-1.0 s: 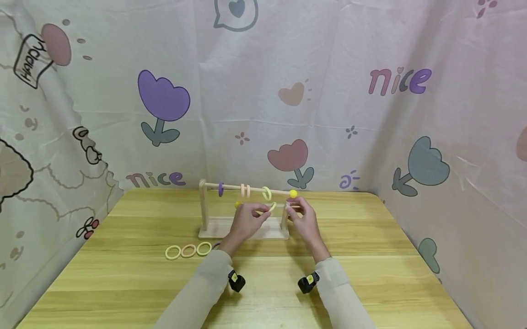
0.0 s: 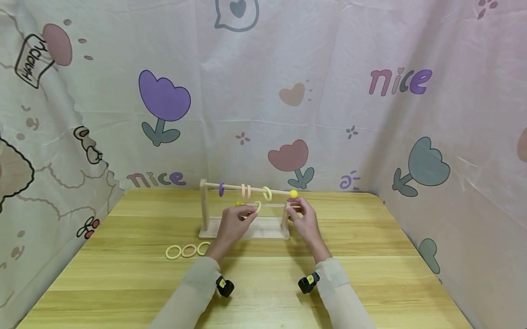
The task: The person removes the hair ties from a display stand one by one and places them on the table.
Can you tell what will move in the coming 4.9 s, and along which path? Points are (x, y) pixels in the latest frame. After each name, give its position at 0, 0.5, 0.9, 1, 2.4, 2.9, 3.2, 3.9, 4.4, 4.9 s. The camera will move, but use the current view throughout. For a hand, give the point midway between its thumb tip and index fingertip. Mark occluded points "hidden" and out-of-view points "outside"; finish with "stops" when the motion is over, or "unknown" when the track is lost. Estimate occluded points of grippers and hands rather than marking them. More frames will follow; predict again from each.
yellow hair tie: (258, 207) (251, 207) (248, 207) (249, 207) (239, 204) (235, 202) (231, 203) (230, 212) (232, 219) (233, 228)
left hand: (252, 214) (245, 214) (241, 214) (241, 214) (229, 206) (225, 206) (221, 207) (223, 218) (224, 226) (226, 237)

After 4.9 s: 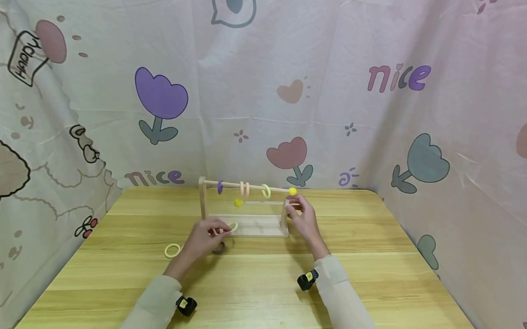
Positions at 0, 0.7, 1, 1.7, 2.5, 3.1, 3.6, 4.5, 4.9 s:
yellow hair tie: (232, 227) (235, 240) (235, 244) stops
left hand: (224, 235) (227, 248) (227, 252) (226, 254) stops

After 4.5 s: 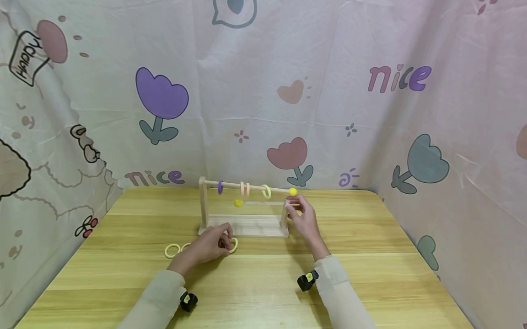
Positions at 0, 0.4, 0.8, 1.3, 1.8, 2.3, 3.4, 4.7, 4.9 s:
left hand: (223, 249) (223, 253) (216, 245) (197, 228) (184, 207) (187, 192) (199, 179) stops

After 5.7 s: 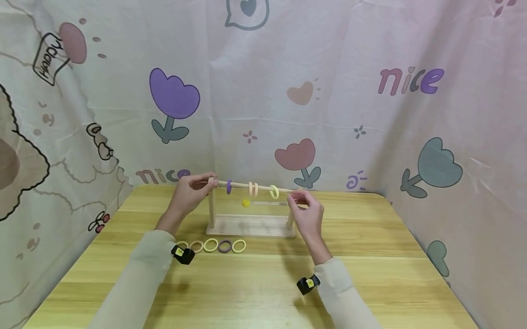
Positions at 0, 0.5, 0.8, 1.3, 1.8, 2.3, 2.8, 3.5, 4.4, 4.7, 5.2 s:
yellow hair tie: (274, 191) (274, 191) (274, 190) (275, 190) (275, 189) (279, 191) (289, 192) (299, 191) (308, 194) (308, 202) (300, 212)
right hand: (285, 196) (275, 194) (273, 193) (271, 194) (270, 194) (278, 194) (288, 195) (297, 195) (310, 196) (311, 203) (299, 215)

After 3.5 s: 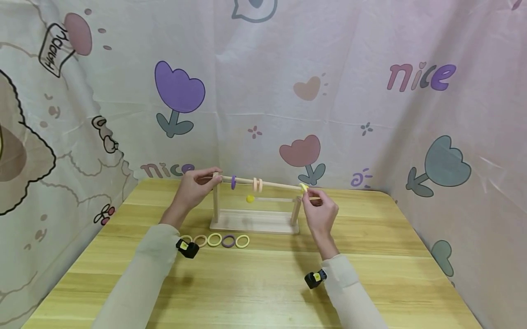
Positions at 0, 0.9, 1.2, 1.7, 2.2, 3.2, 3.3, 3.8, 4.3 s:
yellow hair tie: (304, 188) (313, 191) (313, 200) (304, 209) (303, 212) (278, 223) (276, 224) (263, 238) (259, 240)
right hand: (302, 192) (315, 193) (316, 200) (303, 212) (301, 214) (279, 223) (276, 225) (263, 235) (257, 237)

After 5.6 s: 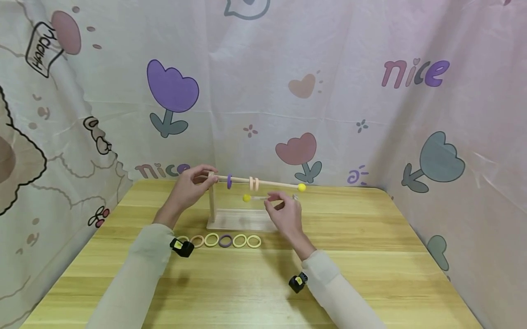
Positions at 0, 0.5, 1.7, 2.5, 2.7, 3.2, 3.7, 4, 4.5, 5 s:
peach hair tie: (257, 184) (257, 184) (264, 185) (285, 186) (289, 187) (298, 189) (301, 189) (302, 188) (304, 188) (310, 189)
right hand: (261, 199) (256, 190) (263, 188) (286, 189) (290, 190) (299, 191) (302, 190) (305, 190) (307, 189) (313, 190)

